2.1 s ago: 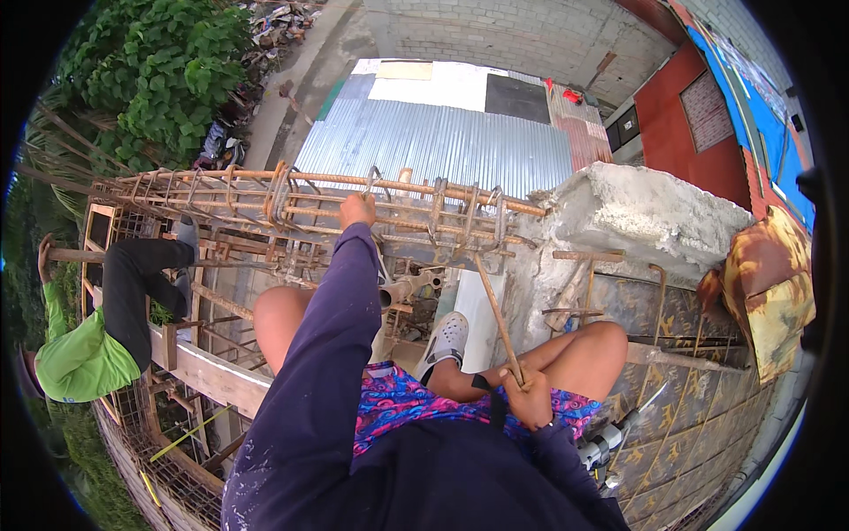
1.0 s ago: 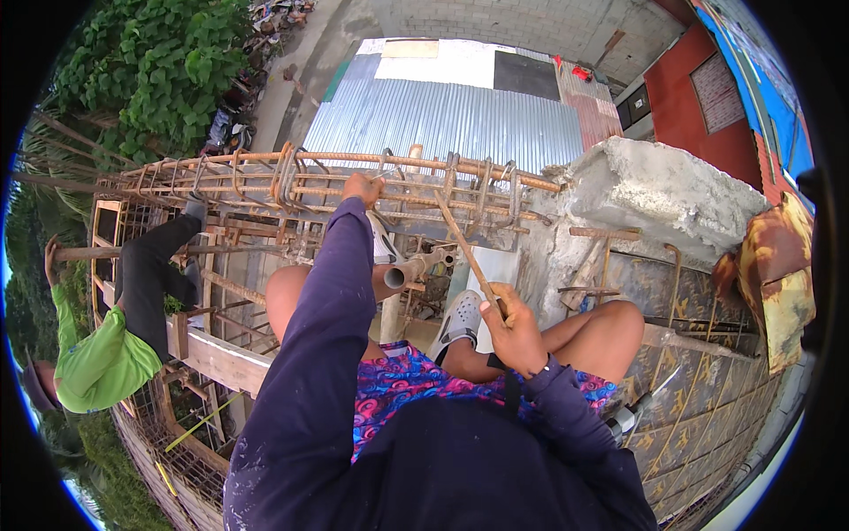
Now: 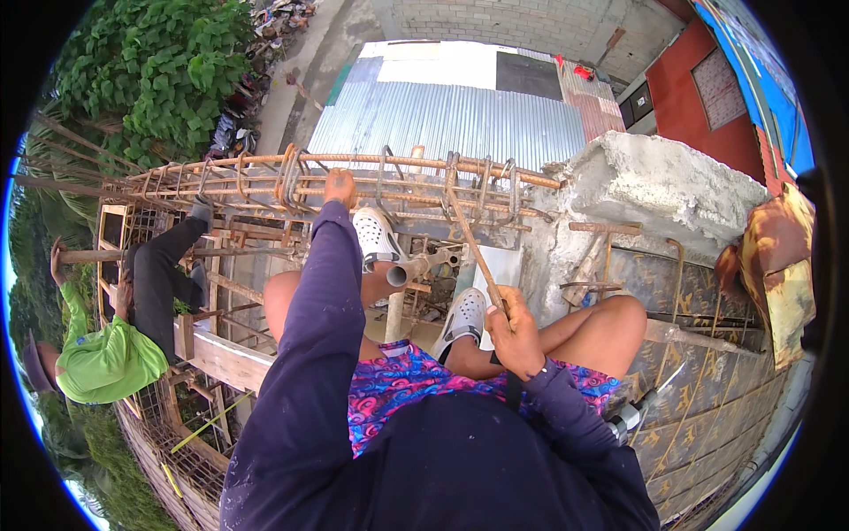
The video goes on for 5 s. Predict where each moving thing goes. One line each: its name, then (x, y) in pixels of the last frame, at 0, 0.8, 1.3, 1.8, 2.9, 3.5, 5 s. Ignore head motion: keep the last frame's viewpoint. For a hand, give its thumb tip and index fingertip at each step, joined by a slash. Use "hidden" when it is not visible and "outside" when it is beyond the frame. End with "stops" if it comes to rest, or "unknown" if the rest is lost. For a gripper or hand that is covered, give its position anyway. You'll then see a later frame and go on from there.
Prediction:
rusty rebar hook tool: (480, 262) (451, 275) (416, 262) (401, 244) (375, 243) (441, 257) (539, 213)
left hand: (350, 174)/(350, 172) (365, 198)/(371, 197) (363, 195)/(370, 193) (382, 206)/(385, 210) (390, 203)/(397, 201) (403, 203)/(409, 210) (344, 309)/(327, 295)
right hand: (491, 307)/(491, 291) (465, 299)/(454, 296) (430, 274)/(418, 275) (415, 256)/(408, 257) (390, 260)/(381, 270) (454, 273)/(449, 276) (549, 245)/(545, 235)

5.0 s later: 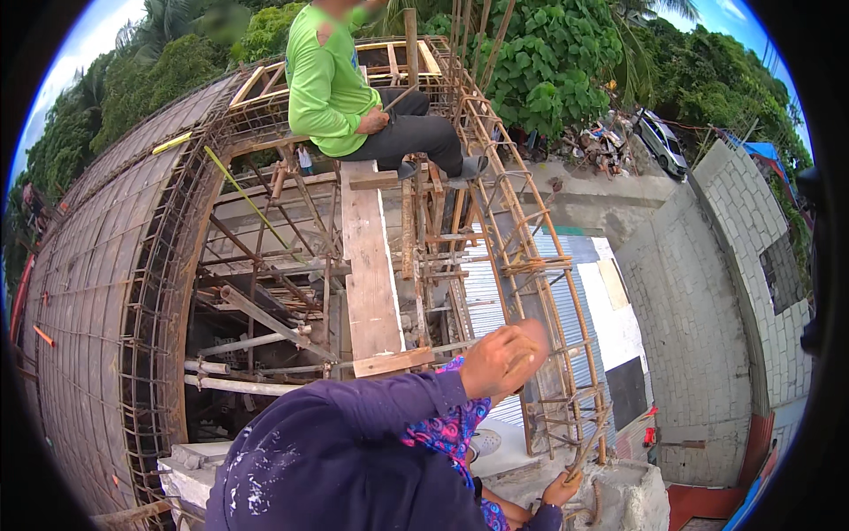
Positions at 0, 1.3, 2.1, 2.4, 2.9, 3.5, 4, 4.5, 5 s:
rusty rebar hook tool: (584, 454) (718, 456) (685, 458) (681, 459) (684, 455) (685, 457) (685, 459) (710, 440) (602, 351)
gray steel rebar stirrup: (562, 352) (562, 352) (562, 352) (562, 352) (562, 352) (562, 352) (568, 335) stops
left hand: (526, 366)/(533, 350) (409, 320)/(384, 300) (400, 310)/(378, 299) (399, 308)/(371, 297) (390, 300)/(364, 287) (551, 276)/(547, 282) (572, 334)/(563, 330) stops
right hand: (565, 471)/(569, 465) (693, 473)/(697, 478) (668, 468)/(671, 475) (666, 470)/(667, 479) (666, 470)/(666, 479) (666, 473)/(664, 482) (664, 476)/(660, 487) (691, 446)/(686, 455) (618, 365)/(617, 366)

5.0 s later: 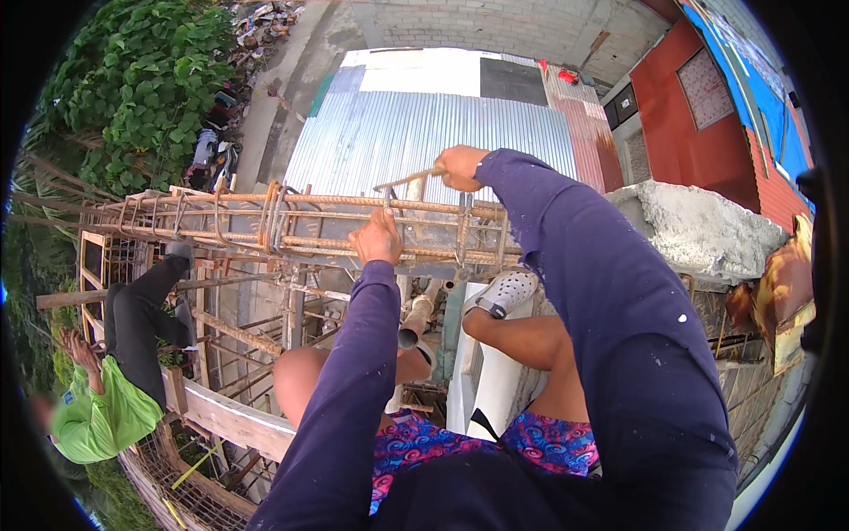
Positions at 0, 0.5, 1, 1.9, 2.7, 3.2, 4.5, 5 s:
rusty rebar hook tool: (422, 175) (437, 97) (419, 164) (599, 396) (585, 393) (594, 372) (587, 369) (587, 369)
gray steel rebar stirrup: (389, 218) (389, 219) (389, 219) (421, 212) (428, 207) hidden hidden hidden
left hand: (387, 208)/(382, 215) (389, 211)/(383, 218) (388, 212)/(383, 222) (408, 208)/(393, 191) (418, 229)/(413, 193) (471, 257)/(468, 221) (555, 316)/(558, 286) (561, 316)/(563, 289)
right hand: (454, 158)/(457, 154) (448, 155)/(446, 152) (455, 171)/(451, 168) (610, 453)/(616, 451) (572, 439)/(575, 437) (577, 416)/(585, 418) (644, 492)/(659, 494) outside

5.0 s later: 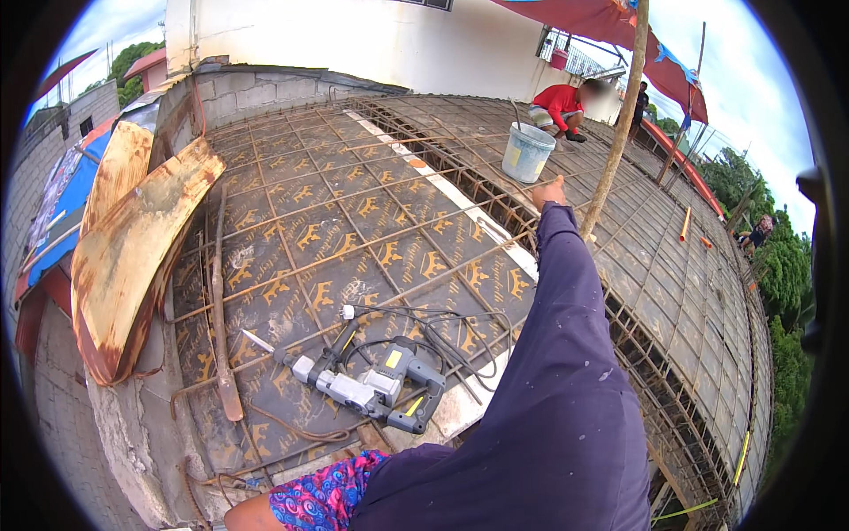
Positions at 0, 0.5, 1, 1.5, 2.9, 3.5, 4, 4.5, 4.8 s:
left hand: (271, 492)/(255, 494) (270, 498)/(256, 501) (268, 500)/(256, 503) (265, 508)/(255, 512) outside outside outside stops
right hand: (538, 188)/(562, 179) (523, 224)/(545, 215) (520, 219)/(542, 215) (520, 214)/(540, 212) unknown

